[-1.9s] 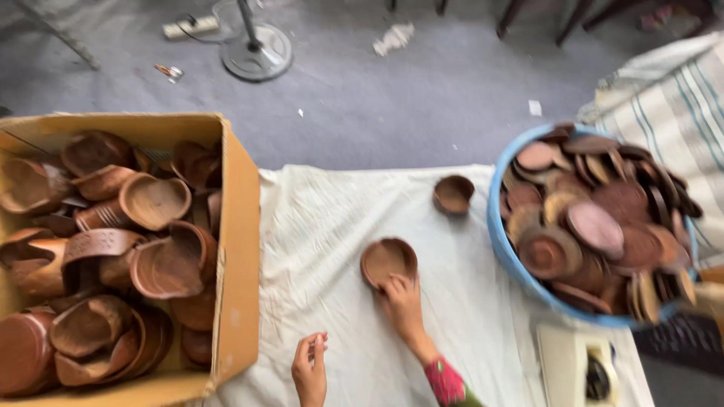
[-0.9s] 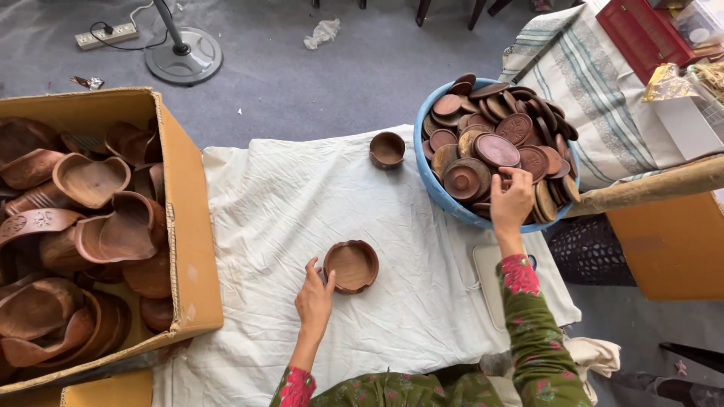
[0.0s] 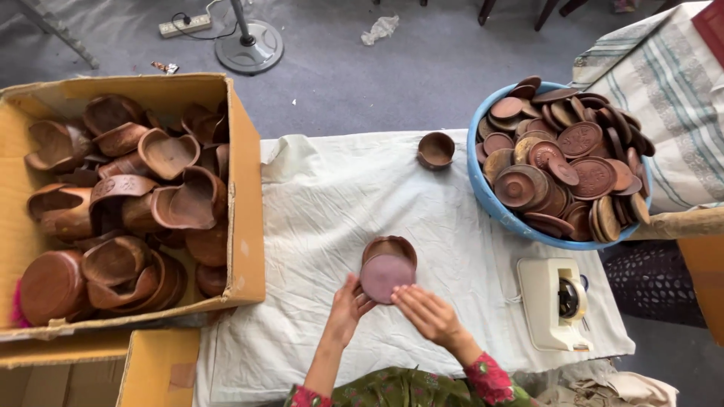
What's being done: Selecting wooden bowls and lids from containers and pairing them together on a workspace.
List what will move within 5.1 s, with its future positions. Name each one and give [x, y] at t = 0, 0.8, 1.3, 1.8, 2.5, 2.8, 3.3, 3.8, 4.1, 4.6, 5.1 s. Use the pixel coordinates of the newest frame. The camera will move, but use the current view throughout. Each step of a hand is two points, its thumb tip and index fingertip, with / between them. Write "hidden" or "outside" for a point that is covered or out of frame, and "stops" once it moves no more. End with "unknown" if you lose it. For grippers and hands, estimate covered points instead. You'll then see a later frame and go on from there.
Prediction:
small wooden bowl: [436, 150] [436, 150] [436, 150] [436, 150] [437, 146] [368, 163] stops
purplish wooden lid: [387, 278] [399, 270] [392, 261] [391, 255] stops
white cloth: [368, 254] [368, 254] [367, 271] [368, 268] [376, 260] [378, 259] [369, 247] stops
left hand: [346, 278]/[368, 275] [352, 248]/[350, 237] [340, 206]/[327, 184] [335, 188]/[325, 163] [332, 151]/[320, 133] [328, 146]/[315, 130] [324, 210]/[328, 205] [405, 281]/[388, 249] [399, 283]/[388, 252] [366, 277]/[365, 269] [331, 279]/[338, 276]
right hand: [404, 302]/[396, 291] [390, 294]/[403, 249] [386, 282]/[399, 242] [385, 275]/[396, 247] [429, 171]/[432, 162] [377, 189]/[367, 176] [409, 220]/[412, 207] [406, 265]/[404, 252] [401, 266]/[401, 251] [545, 226]/[551, 216] [608, 181]/[617, 172]

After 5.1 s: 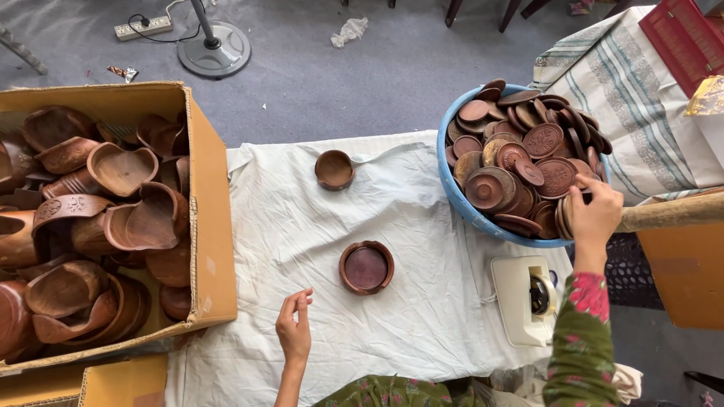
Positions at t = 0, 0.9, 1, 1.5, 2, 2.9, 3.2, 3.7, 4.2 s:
carved brown wooden lid: [554, 177] [454, 226] [419, 252] [376, 271] [369, 268] [362, 270] stops
reddish wooden lid: [518, 223] [518, 223] [518, 223] [518, 223] [518, 223] [518, 223] [518, 223] [510, 213] [379, 270]
left hand: [304, 296]/[311, 292] [330, 291]/[334, 284] [358, 287]/[360, 275] [377, 288]/[358, 254] [371, 293]/[354, 259] [373, 296]/[342, 256] [372, 294]/[345, 260] [371, 294]/[347, 260] [369, 298]/[337, 260]
right hand: [570, 186]/[577, 177] [476, 227]/[478, 216] [441, 251]/[439, 239] [394, 267]/[393, 255] [385, 267]/[386, 254] [448, 243]/[456, 232] [530, 225]/[544, 213] [525, 226]/[533, 219] [401, 266]/[401, 256]

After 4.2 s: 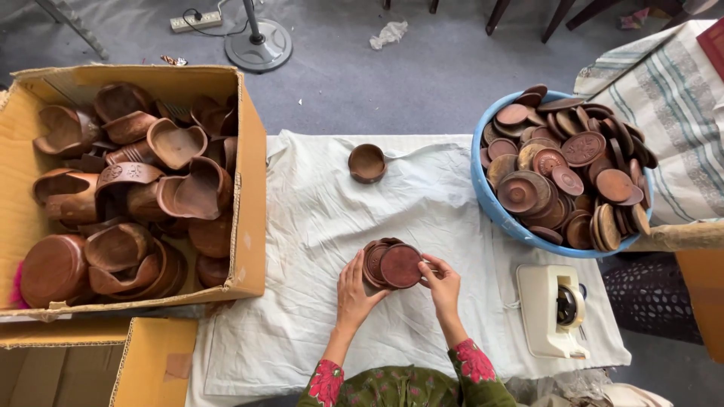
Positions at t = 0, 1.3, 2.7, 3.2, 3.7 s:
gray-brown wooden lid: [539, 192] [539, 192] [542, 188] [520, 200] [390, 264]
left hand: [389, 291]/[360, 251] [395, 288]/[380, 243] [351, 298]/[326, 276] [358, 287]/[351, 271] [388, 265]/[376, 246]
right hand: [422, 263]/[423, 254] [474, 257]/[477, 247] [537, 214]/[556, 163] [530, 229]/[523, 197] [408, 266]/[403, 261]

